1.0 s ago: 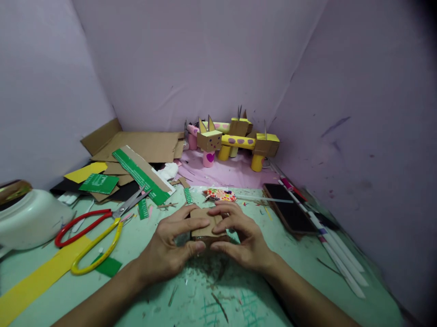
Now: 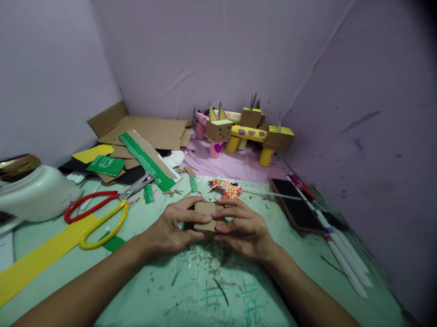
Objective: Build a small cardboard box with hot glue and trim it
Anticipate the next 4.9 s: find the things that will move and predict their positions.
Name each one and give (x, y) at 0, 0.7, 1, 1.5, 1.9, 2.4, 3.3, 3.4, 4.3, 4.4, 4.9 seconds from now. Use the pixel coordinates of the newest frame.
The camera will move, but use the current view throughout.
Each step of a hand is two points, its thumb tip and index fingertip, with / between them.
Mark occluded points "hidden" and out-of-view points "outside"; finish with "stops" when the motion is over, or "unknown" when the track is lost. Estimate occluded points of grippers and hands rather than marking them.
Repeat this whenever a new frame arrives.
left hand: (203, 234)/(213, 222) (201, 238)/(217, 222) (195, 207)/(193, 216) (199, 213)/(191, 220) (198, 214)/(193, 220) (199, 215)/(193, 220) (204, 229)/(203, 195) (206, 228)/(205, 193) (203, 228)/(219, 209) stops
right hand: (216, 239)/(217, 235) (210, 231)/(206, 229) (204, 232)/(208, 233) (202, 232)/(208, 234) (202, 230)/(208, 233) (202, 230)/(209, 233) (206, 223)/(213, 226) (207, 224)/(213, 225) (214, 232)/(215, 227) stops

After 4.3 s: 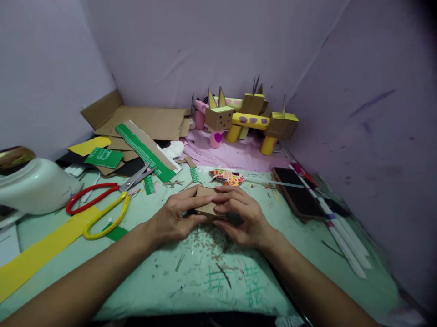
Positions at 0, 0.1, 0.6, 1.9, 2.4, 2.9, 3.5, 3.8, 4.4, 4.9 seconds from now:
small brown cardboard box: (208, 203) (208, 203) (208, 205) (213, 215) (210, 211) (191, 193) (180, 182) (185, 187) (187, 186) (188, 186)
colorful patterned hot glue gun with glue stick: (227, 178) (227, 178) (227, 178) (227, 178) (227, 178) (226, 178) (262, 150) (243, 180) (235, 192) (234, 193)
left hand: (205, 217)/(221, 198) (205, 217)/(220, 198) (205, 218)/(219, 199) (208, 204)/(211, 195) (206, 205)/(201, 182) (189, 187)/(180, 171) (176, 177)/(167, 164) (182, 181)/(175, 168) (186, 185)/(177, 170) (190, 186)/(180, 169)
right hand: (215, 221)/(217, 216) (217, 223)/(216, 216) (217, 224)/(216, 217) (211, 243)/(215, 198) (214, 245)/(217, 187) (223, 187)/(234, 184) (232, 171)/(242, 171) (239, 197)/(241, 208) (227, 207)/(222, 200) (228, 209)/(224, 207)

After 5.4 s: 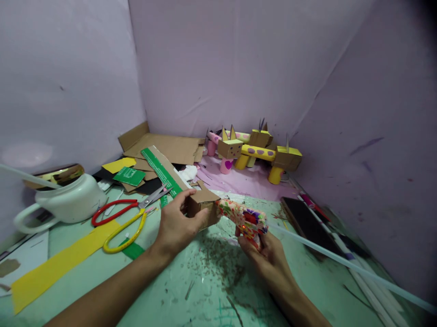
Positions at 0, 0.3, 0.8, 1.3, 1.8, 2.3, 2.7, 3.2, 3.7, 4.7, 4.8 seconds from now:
right hand: (240, 235)/(236, 237) (239, 236)/(237, 240) (238, 239)/(236, 243) (236, 242)/(234, 244) (236, 239)/(235, 239) (238, 238)/(237, 241) (241, 235)/(238, 234) (242, 234)/(240, 233) (243, 233)/(238, 228) (244, 233)/(242, 230) (245, 233)/(243, 232)

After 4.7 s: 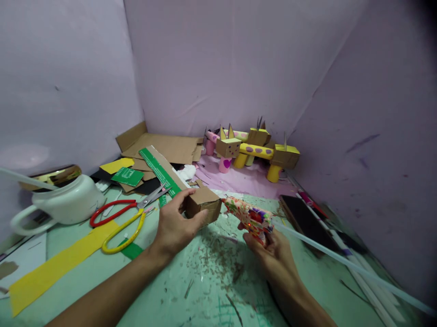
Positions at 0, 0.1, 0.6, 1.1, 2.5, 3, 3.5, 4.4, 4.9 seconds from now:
colorful patterned hot glue gun with glue stick: (251, 218) (251, 218) (249, 220) (247, 219) hidden hidden (256, 207) (242, 221) (242, 220)
left hand: (205, 209)/(196, 191) (205, 209)/(196, 191) (208, 210)/(198, 193) (208, 210)/(198, 194) (331, 250)/(321, 243) (324, 244)/(322, 254) (307, 249)/(315, 233) (203, 211)/(193, 197) (207, 213)/(197, 206)

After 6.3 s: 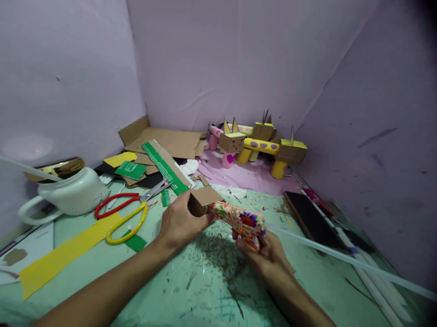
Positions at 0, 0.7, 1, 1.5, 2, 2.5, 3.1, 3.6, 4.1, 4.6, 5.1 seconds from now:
small brown cardboard box: (206, 203) (204, 201) (204, 202) (205, 202) (206, 202) (210, 210) (214, 218) stops
colorful patterned hot glue gun with glue stick: (241, 222) (244, 218) (247, 217) (251, 214) (257, 205) (233, 193) stops
left hand: (215, 212)/(201, 201) (213, 210)/(201, 196) (212, 210)/(199, 195) (211, 210)/(198, 196) (210, 212)/(201, 196) (212, 222)/(205, 191) (210, 234)/(214, 203) (208, 231)/(213, 216) (209, 230)/(218, 221) stops
right hand: (235, 238)/(232, 239) (238, 234)/(240, 238) (242, 232)/(242, 235) (244, 230)/(245, 233) (250, 220)/(247, 215) (235, 198)/(238, 210) (218, 234)/(215, 215) (221, 229)/(219, 220) (224, 230)/(218, 225) stops

